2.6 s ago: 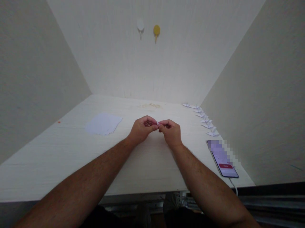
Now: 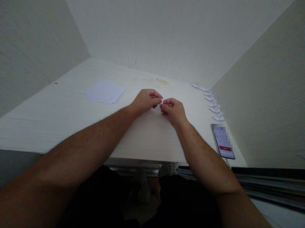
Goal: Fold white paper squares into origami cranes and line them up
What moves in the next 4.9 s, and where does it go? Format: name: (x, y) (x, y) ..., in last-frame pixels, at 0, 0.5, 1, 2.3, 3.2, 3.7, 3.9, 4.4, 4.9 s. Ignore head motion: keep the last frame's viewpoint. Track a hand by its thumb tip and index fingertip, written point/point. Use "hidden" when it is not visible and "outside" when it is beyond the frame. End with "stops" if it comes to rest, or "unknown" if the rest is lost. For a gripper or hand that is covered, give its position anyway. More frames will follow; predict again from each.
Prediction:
left hand: (162, 102)/(162, 100) (161, 102)/(161, 99) (160, 101)/(160, 98) (161, 108)/(158, 105) (164, 102)/(161, 100) (163, 103)/(160, 102) (163, 103)/(160, 101) (163, 103)/(161, 102) (162, 96)/(159, 95)
right hand: (159, 105)/(163, 104) (159, 107)/(162, 105) (167, 100)/(167, 97) (163, 103)/(162, 104) (162, 101)/(163, 101) (162, 101)/(163, 104) (161, 101)/(163, 103) (161, 100)/(164, 104) (158, 103)/(160, 104)

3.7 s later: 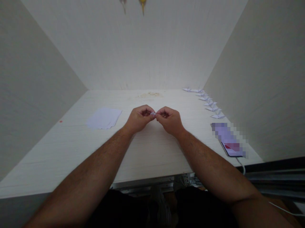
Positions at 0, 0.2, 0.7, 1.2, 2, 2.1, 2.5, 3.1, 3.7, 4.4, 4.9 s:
left hand: (157, 116)/(154, 115) (157, 115)/(154, 115) (157, 116)/(155, 115) (154, 110)/(151, 109) (156, 110)/(155, 111) (155, 111)/(153, 112) (157, 109)/(155, 110) (158, 112)/(154, 114) (156, 112)/(157, 111) (159, 115)/(156, 113) (158, 115)/(156, 113)

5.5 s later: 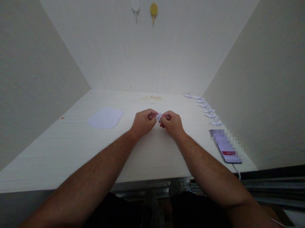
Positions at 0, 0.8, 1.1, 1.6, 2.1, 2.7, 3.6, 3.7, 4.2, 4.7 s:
left hand: (154, 119)/(158, 115) (157, 114)/(156, 115) (157, 113)/(154, 115) (160, 115)/(157, 115) (157, 117)/(154, 117) (160, 116)/(157, 112) (160, 118)/(155, 116) (161, 119)/(155, 116) (161, 118)/(156, 116) (158, 112)/(152, 113)

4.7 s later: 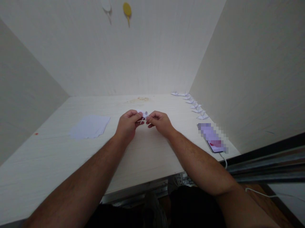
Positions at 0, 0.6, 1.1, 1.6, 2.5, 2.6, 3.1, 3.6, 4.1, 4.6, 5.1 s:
left hand: (145, 114)/(139, 117) (143, 114)/(141, 115) (140, 114)/(141, 114) (138, 112)/(138, 113) (140, 111)/(138, 113) (142, 112)/(139, 115) (141, 115)/(141, 115) (141, 115)/(141, 115) (137, 113)/(137, 113) (140, 114)/(140, 115) (143, 115)/(140, 114)
right hand: (145, 118)/(148, 120) (146, 119)/(149, 121) (149, 118)/(152, 121) (151, 116)/(153, 119) (147, 117)/(149, 110) (146, 117)/(149, 110) (148, 116)/(148, 113) (149, 114)/(149, 111) (143, 119)/(152, 112) (149, 116)/(151, 120) (149, 115)/(151, 119)

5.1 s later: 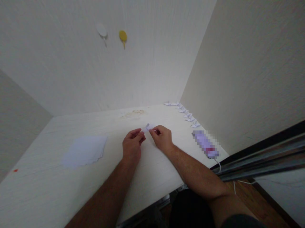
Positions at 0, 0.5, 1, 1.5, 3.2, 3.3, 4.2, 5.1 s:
white origami crane: (147, 129) (149, 127) (162, 113) (171, 109) stops
left hand: (145, 132)/(141, 130) (145, 131)/(142, 131) (147, 131)/(144, 128) (146, 133)/(145, 131) (146, 133)/(145, 131) (145, 132)/(144, 131) (128, 147)/(129, 148) (87, 148)/(82, 147)
right hand: (150, 130)/(152, 133) (152, 128)/(153, 129) (168, 114)/(166, 115) (173, 108)/(172, 109) (166, 112)/(167, 112) (156, 117)/(157, 119) (146, 128)/(148, 133) (144, 129)/(148, 134)

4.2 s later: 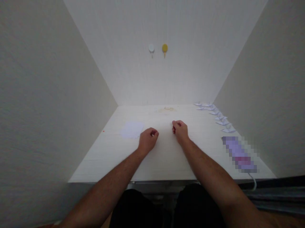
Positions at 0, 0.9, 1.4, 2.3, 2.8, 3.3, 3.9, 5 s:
white paper square: (132, 129) (132, 129) (132, 129) (136, 129) (135, 129) (135, 130) (134, 127) (142, 122)
left hand: (157, 132)/(157, 134) (133, 127)/(130, 126) (137, 131)/(129, 129) (133, 131)/(127, 124) (129, 130)/(127, 128) (127, 132)/(127, 129) (129, 126)/(126, 129) (140, 122)/(137, 124)

